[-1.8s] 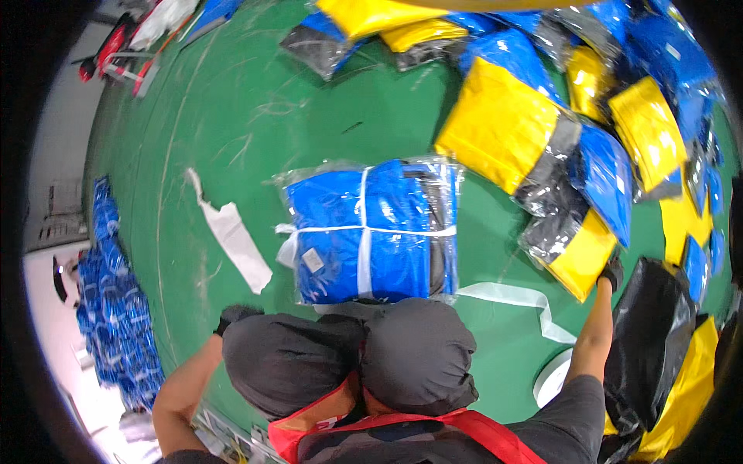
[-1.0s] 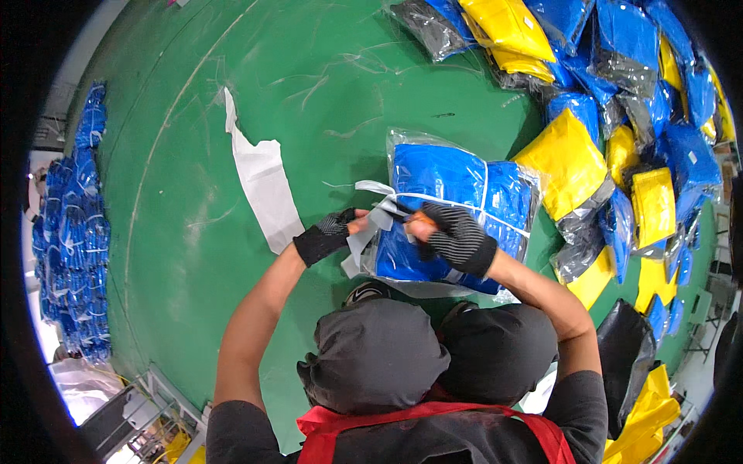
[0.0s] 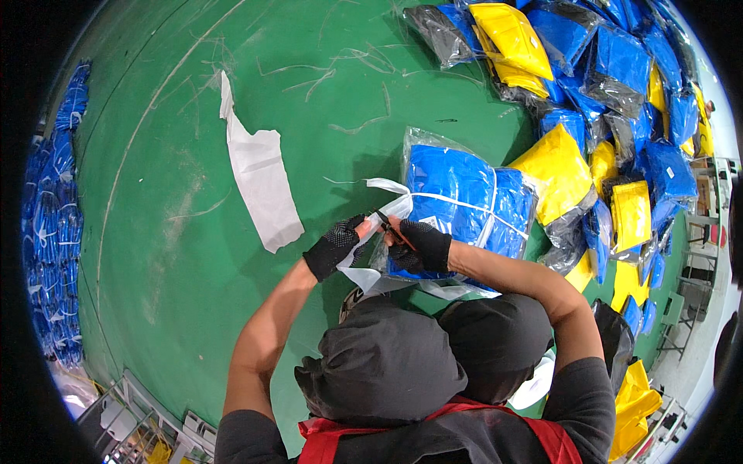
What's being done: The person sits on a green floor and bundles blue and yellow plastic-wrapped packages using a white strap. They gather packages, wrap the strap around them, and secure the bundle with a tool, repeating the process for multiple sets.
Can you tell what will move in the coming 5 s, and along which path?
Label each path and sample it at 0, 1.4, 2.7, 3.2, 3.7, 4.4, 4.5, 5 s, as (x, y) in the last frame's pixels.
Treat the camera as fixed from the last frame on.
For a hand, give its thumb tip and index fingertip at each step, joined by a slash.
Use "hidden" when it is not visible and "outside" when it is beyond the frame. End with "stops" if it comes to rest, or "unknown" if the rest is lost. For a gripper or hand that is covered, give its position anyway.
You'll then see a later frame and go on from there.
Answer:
tied bundle of blue packages: (467, 212) (296, 89) (312, 61) stops
orange-handled snips: (392, 229) (533, 270) hidden hidden hidden hidden hidden hidden
white strap: (360, 276) (431, 287) (613, 306) (709, 305) (706, 149) (498, 243) (495, 246) (507, 241)
left hand: (369, 222)/(378, 233) (326, 123)/(324, 88) (602, 32)/(598, 27) outside outside (419, 101)/(433, 97) (444, 143)/(460, 139) (473, 240)/(491, 220)
right hand: (392, 216)/(389, 244) (529, 263)/(515, 264) (555, 414)/(553, 419) unknown

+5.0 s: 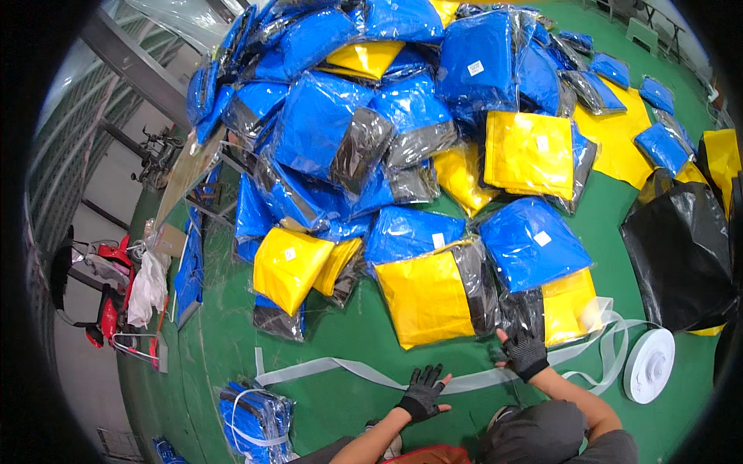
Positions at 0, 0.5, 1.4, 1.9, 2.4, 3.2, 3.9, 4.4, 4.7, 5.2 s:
yellow and black wrapped package: (437, 295) (464, 280) (446, 196) (436, 270) stops
blue and black wrapped package: (412, 234) (412, 234) (416, 260) (395, 283) (416, 376) (429, 372) (442, 353) (458, 330) (458, 330) hidden
blue and black wrapped package: (532, 241) (532, 241) (532, 241) (532, 241) (532, 241) (537, 219) (440, 341) (395, 381) (356, 456) (414, 374)
left hand: (447, 399)/(446, 371) (431, 299)/(423, 288) (414, 273)/(414, 267) (387, 280)/(379, 276) (385, 384)/(360, 381) (452, 373)/(435, 348) (347, 378)/(358, 339) (391, 430)/(388, 413) (364, 428)/(367, 422) (385, 395)/(370, 385)
right hand: (507, 353)/(509, 327) (560, 313)/(570, 289) (521, 307)/(529, 286) (438, 339)/(455, 290) (458, 406)/(451, 401) (561, 222)/(558, 221) (461, 298)/(452, 286) (436, 398)/(442, 357) (436, 446)/(414, 422) (462, 384)/(460, 356)

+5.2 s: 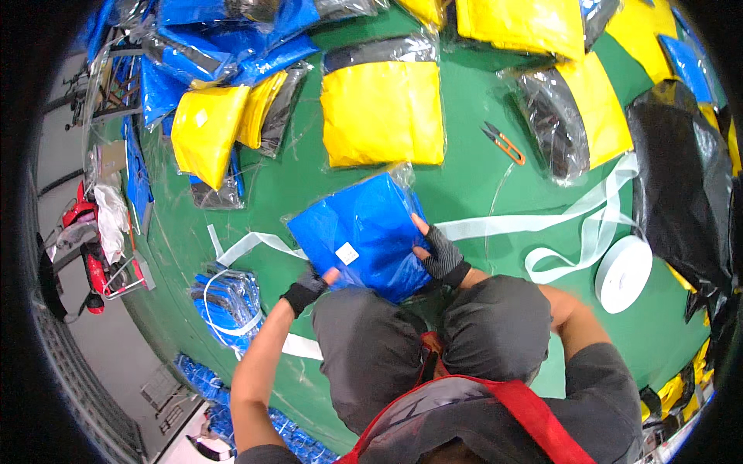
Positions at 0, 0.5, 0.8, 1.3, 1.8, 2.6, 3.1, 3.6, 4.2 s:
blue and black wrapped package: (362, 235) (382, 221) (382, 214) (366, 209) (366, 209) (366, 209) (366, 209) (366, 209) hidden
blue and black wrapped package: hidden outside outside outside outside (239, 40) (252, 30) (372, 43) (337, 279)
left hand: (333, 267)/(317, 252) (379, 222)/(367, 180) (379, 215)/(373, 177) (370, 195)/(378, 176) (216, 8)/(222, 13) (208, 62)/(233, 54) (209, 39)/(221, 42) (320, 38)/(322, 46) (293, 303)/(307, 294)
right hand: (416, 251)/(412, 217) (417, 250)/(420, 216) (416, 246)/(424, 212) (424, 230)/(429, 213) outside (265, 1)/(282, 5) (283, 28)/(296, 37) (416, 7)/(427, 20) (379, 253)/(388, 214)

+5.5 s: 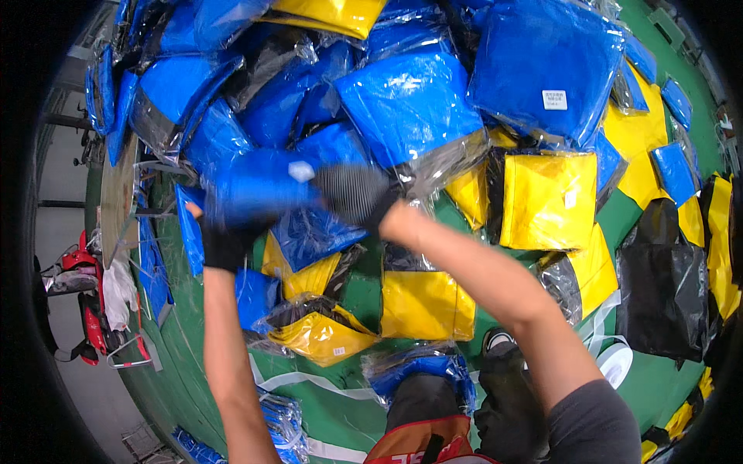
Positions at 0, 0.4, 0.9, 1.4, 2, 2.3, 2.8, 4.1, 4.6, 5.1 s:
blue wrapped package with label: (261, 188) (359, 225) (408, 124) (382, 242) (419, 408) (419, 417) (419, 363) (419, 363) hidden hidden
blue wrapped package with label: (543, 72) (543, 72) (543, 72) (543, 72) (543, 72) (543, 72) (543, 72) (394, 190) (432, 278) (394, 416)
left hand: (197, 206)/(231, 187) (294, 248)/(284, 227) (367, 122)/(377, 125) (317, 232)/(329, 226) (370, 444)/(374, 437) (392, 440)/(385, 443) (373, 424)/(366, 421) (330, 239)/(354, 217) (393, 292)/(393, 278) (350, 442)/(356, 433)
right hand: (321, 214)/(318, 194) (406, 193)/(419, 147) (455, 85)/(453, 92) (424, 211)/(419, 184) (453, 430)/(462, 391) (452, 422)/(443, 419) (465, 365)/(463, 338) (352, 158)/(379, 125) (465, 239)/(467, 221) (458, 432)/(461, 371)

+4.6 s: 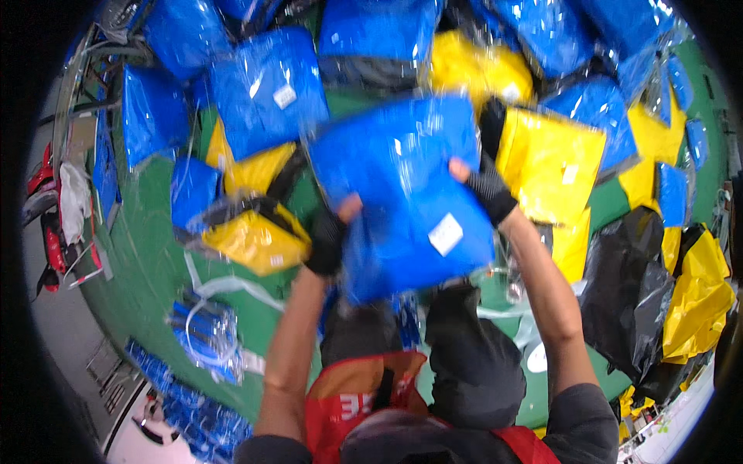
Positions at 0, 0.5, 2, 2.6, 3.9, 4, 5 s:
blue wrapped package with label: (401, 197) (330, 357) (359, 301) (359, 301) hidden hidden hidden
blue wrapped package with label: (269, 90) (269, 90) (273, 85) (268, 84) (330, 374) (335, 376) (371, 324)
blue and black wrapped package: (374, 41) hidden (376, 34) (318, 125) hidden hidden hidden
left hand: (350, 206)/(352, 188) (285, 372)/(291, 361) (282, 107)/(276, 95) (224, 103)/(228, 98) (272, 383)/(284, 373) (279, 383)/(288, 372) (378, 334)/(362, 293)
right hand: (454, 161)/(456, 142) (404, 394)/(415, 318) (406, 34)/(418, 34) (314, 65)/(343, 56) (381, 411)/(393, 348) (383, 407)/(397, 346) (385, 354)/(410, 328)

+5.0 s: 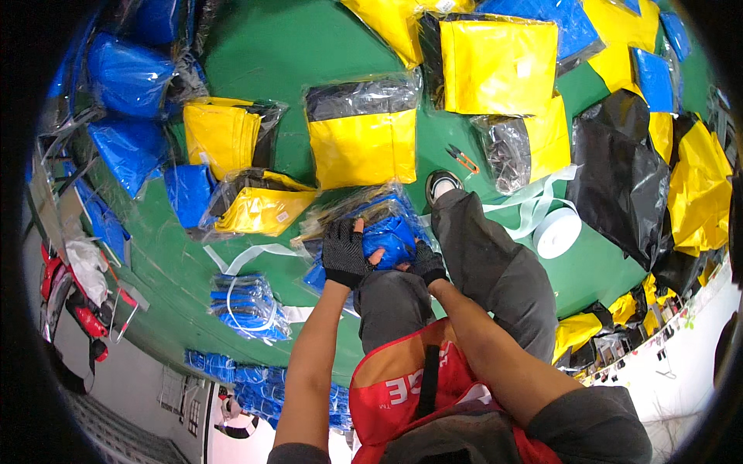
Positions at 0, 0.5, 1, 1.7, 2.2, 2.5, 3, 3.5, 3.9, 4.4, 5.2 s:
white strap: (511, 203) (511, 203) (511, 203) (444, 183) (478, 220) (466, 327) (385, 332) (398, 324) (368, 351) (371, 321) (356, 289)
blue wrapped package with label: (374, 244) (373, 231) (372, 225) (350, 232) stops
left hand: (382, 251)/(358, 219) (373, 237)/(357, 203) (341, 227)/(331, 208) (298, 239)/(304, 240) (280, 255)/(288, 252) (267, 299)/(281, 307) (415, 350)/(409, 332) (367, 298)/(365, 281) (389, 339)/(380, 345) (365, 321)/(352, 313) (368, 321)/(378, 317)
right hand: (397, 267)/(415, 238) (396, 246)/(422, 224) (419, 229)/(432, 214) (458, 173)/(462, 171) (464, 169)/(457, 168) (533, 253)/(518, 241) (361, 333)/(347, 309) (391, 302)/(382, 288) (335, 257)/(334, 244) (484, 342)/(482, 325) (328, 320)/(339, 314)

